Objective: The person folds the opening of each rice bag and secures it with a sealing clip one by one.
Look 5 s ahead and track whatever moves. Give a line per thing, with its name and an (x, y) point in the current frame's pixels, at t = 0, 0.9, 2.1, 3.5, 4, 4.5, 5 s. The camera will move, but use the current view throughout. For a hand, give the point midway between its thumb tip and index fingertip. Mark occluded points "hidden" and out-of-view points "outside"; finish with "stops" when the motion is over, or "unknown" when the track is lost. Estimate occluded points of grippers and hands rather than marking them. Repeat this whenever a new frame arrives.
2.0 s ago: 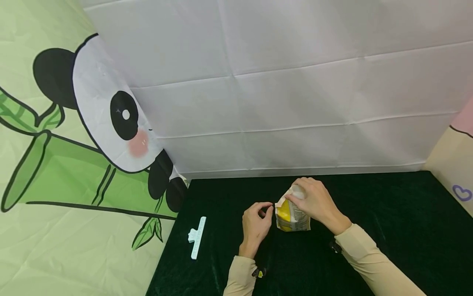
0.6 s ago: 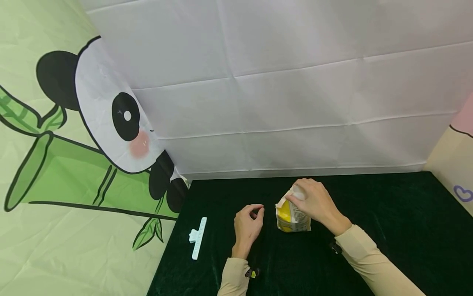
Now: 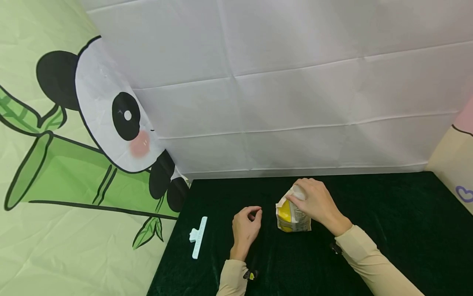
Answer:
left hand: (254, 209) (250, 211) (239, 212) (221, 210) (217, 210) (209, 211) (202, 213)

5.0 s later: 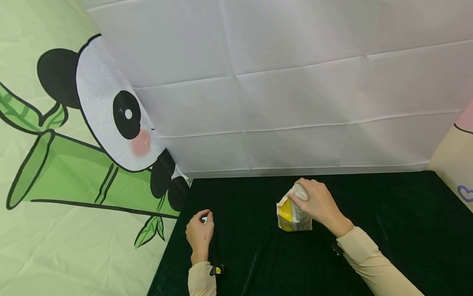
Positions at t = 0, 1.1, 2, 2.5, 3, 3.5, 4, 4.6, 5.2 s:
light blue sealing clip: (203, 220) (203, 220) (203, 220) (201, 231) (202, 232) (202, 233) (199, 232) (198, 231) (204, 227)
left hand: (204, 212) (197, 218) (191, 225) (190, 229) (191, 228) (192, 229) (191, 230) (192, 228) (199, 224)
right hand: (285, 191) (285, 191) (285, 191) (285, 192) (285, 191) (285, 190) (278, 192) (279, 197) (277, 198)

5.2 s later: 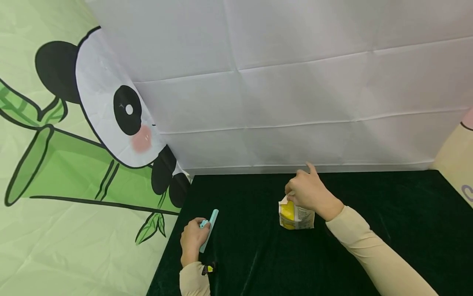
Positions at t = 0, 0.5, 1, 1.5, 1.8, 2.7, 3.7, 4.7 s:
light blue sealing clip: (208, 229) (210, 229) (211, 226) (212, 226) (213, 224) (216, 219) (219, 214) (220, 209)
left hand: (200, 222) (202, 221) (203, 220) (204, 219) (206, 218) (207, 213) (210, 208) (211, 205)

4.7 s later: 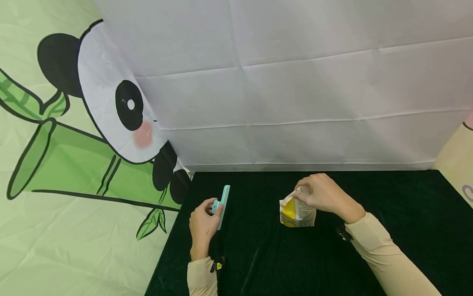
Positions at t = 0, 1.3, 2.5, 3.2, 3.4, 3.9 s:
light blue sealing clip: (221, 206) (220, 203) (229, 200) (235, 198) (238, 198) (243, 199)
left hand: (212, 202) (210, 199) (220, 196) (226, 195) (228, 195) (235, 197)

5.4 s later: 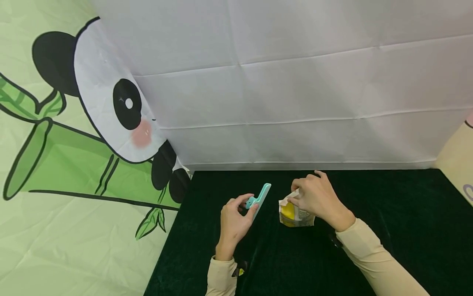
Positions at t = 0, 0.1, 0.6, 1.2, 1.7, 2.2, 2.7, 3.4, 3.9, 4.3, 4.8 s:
light blue sealing clip: (257, 201) (259, 201) (267, 203) (267, 204) (270, 204) (272, 203) (273, 202) (273, 203) (269, 200) (274, 203) (277, 202)
left hand: (249, 200) (250, 200) (257, 201) (257, 202) (259, 201) (262, 201) (263, 196) (263, 198) (257, 196) (263, 199) (265, 199)

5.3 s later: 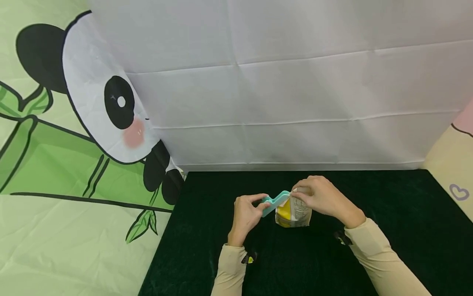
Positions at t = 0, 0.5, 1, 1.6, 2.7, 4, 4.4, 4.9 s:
right hand: (286, 194) (288, 192) (288, 193) (287, 194) (296, 211) stops

